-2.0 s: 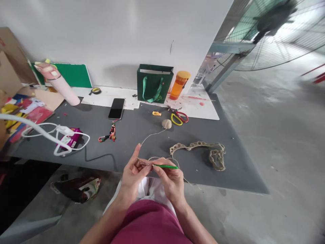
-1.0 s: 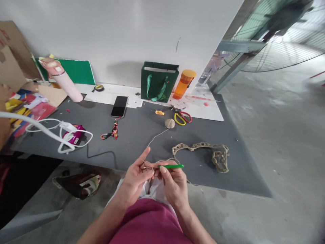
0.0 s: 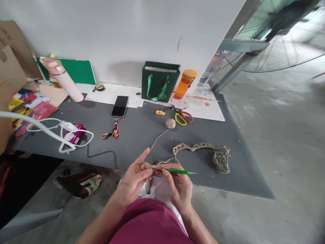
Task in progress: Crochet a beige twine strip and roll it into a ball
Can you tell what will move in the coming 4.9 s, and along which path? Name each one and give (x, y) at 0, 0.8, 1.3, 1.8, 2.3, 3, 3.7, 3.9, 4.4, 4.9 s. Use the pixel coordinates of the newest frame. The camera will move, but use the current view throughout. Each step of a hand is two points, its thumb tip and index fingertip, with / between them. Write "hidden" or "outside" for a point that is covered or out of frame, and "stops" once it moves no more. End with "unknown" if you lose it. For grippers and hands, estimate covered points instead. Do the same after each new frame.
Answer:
green crochet hook: (176, 171) (173, 171) (177, 171) (175, 166) (161, 163) (125, 141) (127, 142) stops
lacy crocheted beige strip: (210, 149) (210, 149) (210, 149) (210, 149) (210, 149) (210, 149) (214, 148) (216, 149) (225, 175) (166, 168)
thin beige twine chain: (164, 162) (166, 161) (164, 162) (156, 176) (149, 167) (158, 155) (141, 163) (136, 165) (129, 159) (129, 159)
left hand: (152, 169)/(150, 149) (155, 170)/(150, 148) (152, 171)/(152, 152) (156, 177)/(157, 156) (148, 162)/(142, 143) (117, 142)/(112, 133) unknown
right hand: (163, 169)/(158, 167) (161, 170)/(158, 168) (166, 169)/(161, 169) (167, 167)/(162, 169) (154, 166)/(147, 156) (206, 158)/(204, 164) (221, 150)/(226, 154) (225, 149)/(223, 152) (213, 163)/(198, 158) (181, 159)/(177, 159)

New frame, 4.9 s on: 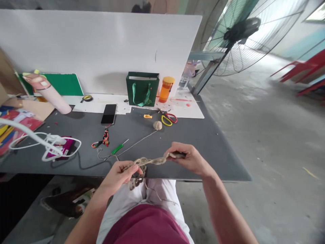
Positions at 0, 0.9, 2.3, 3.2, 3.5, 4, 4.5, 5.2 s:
lacy crocheted beige strip: (147, 163) (149, 178) (144, 178) (142, 178) (143, 178) (143, 176) (142, 174) (144, 172)
left hand: (139, 163)/(141, 176) (152, 159)/(154, 183) (148, 168)/(146, 172) (150, 171)/(146, 172) (150, 169)/(147, 172) (151, 170)/(148, 171) (153, 173)/(148, 172) (151, 175)/(148, 170)
right hand: (167, 156)/(163, 156) (160, 172)/(152, 171) (150, 168)/(150, 164) (149, 170)/(149, 170) (148, 169)/(150, 170) (153, 172)/(149, 175) (153, 175)/(147, 176) (153, 172)/(152, 172)

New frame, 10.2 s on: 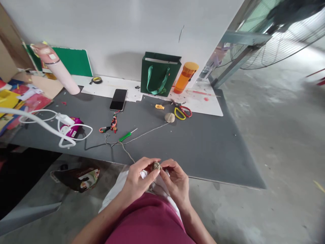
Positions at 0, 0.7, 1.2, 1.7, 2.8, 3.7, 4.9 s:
lacy crocheted beige strip: (156, 167) (157, 168) (155, 173) (154, 170) (153, 174) (151, 174) (151, 168)
left hand: (158, 170)/(161, 162) (157, 172)/(164, 161) (156, 168)/(160, 167) (158, 171)/(158, 163) (157, 166)/(152, 167) (156, 168)/(150, 168) (151, 169)/(158, 162)
right hand: (160, 168)/(160, 168) (159, 170)/(159, 167) (158, 171)/(158, 170) (157, 166)/(157, 167) (155, 166)/(156, 165) stops

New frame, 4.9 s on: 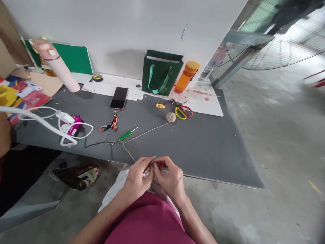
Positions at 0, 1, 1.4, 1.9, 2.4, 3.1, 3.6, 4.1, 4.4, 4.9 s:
lacy crocheted beige strip: (152, 167) (150, 165) (151, 163) (151, 163) (150, 164) (151, 160) stops
left hand: (152, 168)/(158, 161) (151, 166)/(158, 158) (152, 168)/(157, 154) (149, 166)/(156, 155) (149, 163)/(156, 158) (152, 164)/(156, 154) (152, 163)/(157, 152) (151, 162)/(158, 156) stops

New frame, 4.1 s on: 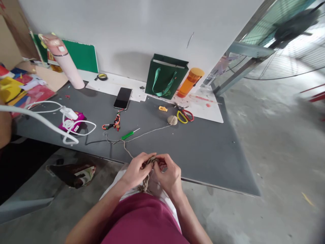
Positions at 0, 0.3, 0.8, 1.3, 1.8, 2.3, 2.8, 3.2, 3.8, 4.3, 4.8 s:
lacy crocheted beige strip: (152, 161) (153, 161) (153, 161) (153, 159) (157, 159) (161, 153) stops
left hand: (152, 163)/(159, 157) (153, 162)/(159, 158) (153, 161)/(161, 158) (153, 161)/(158, 154) (155, 161)/(160, 153) (161, 157)/(165, 148) (159, 156)/(165, 148) (161, 157)/(166, 152) (163, 155)/(165, 146) stops
right hand: (157, 162)/(154, 160) (156, 163)/(154, 160) (155, 162)/(155, 161) (155, 159)/(156, 160) (161, 160)/(160, 160) (165, 154)/(165, 153) (163, 154)/(163, 156) (165, 157)/(162, 156) (164, 153)/(163, 154) (165, 156)/(162, 155) (166, 155)/(163, 152)

